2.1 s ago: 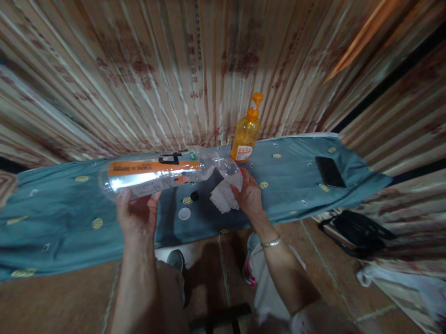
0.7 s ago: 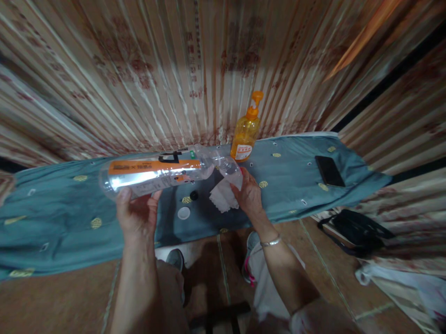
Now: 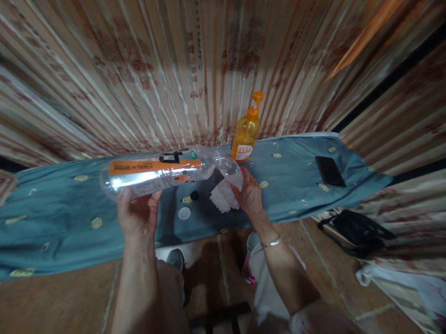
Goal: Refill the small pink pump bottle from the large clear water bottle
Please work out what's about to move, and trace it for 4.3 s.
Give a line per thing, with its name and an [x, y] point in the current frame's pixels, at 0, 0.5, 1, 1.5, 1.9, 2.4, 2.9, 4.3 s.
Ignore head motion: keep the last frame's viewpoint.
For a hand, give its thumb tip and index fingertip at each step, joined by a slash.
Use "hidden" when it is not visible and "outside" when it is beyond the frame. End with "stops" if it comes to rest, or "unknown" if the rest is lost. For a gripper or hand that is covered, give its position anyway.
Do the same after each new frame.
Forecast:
left hand: [130, 185]/[135, 183] [130, 185]/[134, 183] [130, 186]/[134, 181] [129, 186]/[133, 177] [131, 186]/[135, 180] [129, 186]/[134, 178] [131, 185]/[136, 182] [132, 185]/[136, 173]

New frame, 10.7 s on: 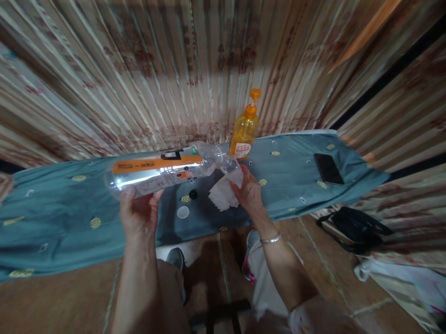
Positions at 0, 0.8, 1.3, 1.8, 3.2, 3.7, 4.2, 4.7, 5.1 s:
left hand: [135, 183]/[138, 177] [135, 182]/[140, 174] [132, 183]/[136, 173] [133, 183]/[135, 172] [133, 185]/[133, 169] [136, 185]/[132, 168] [133, 187]/[132, 176] [134, 187]/[133, 176] [133, 186]/[136, 173]

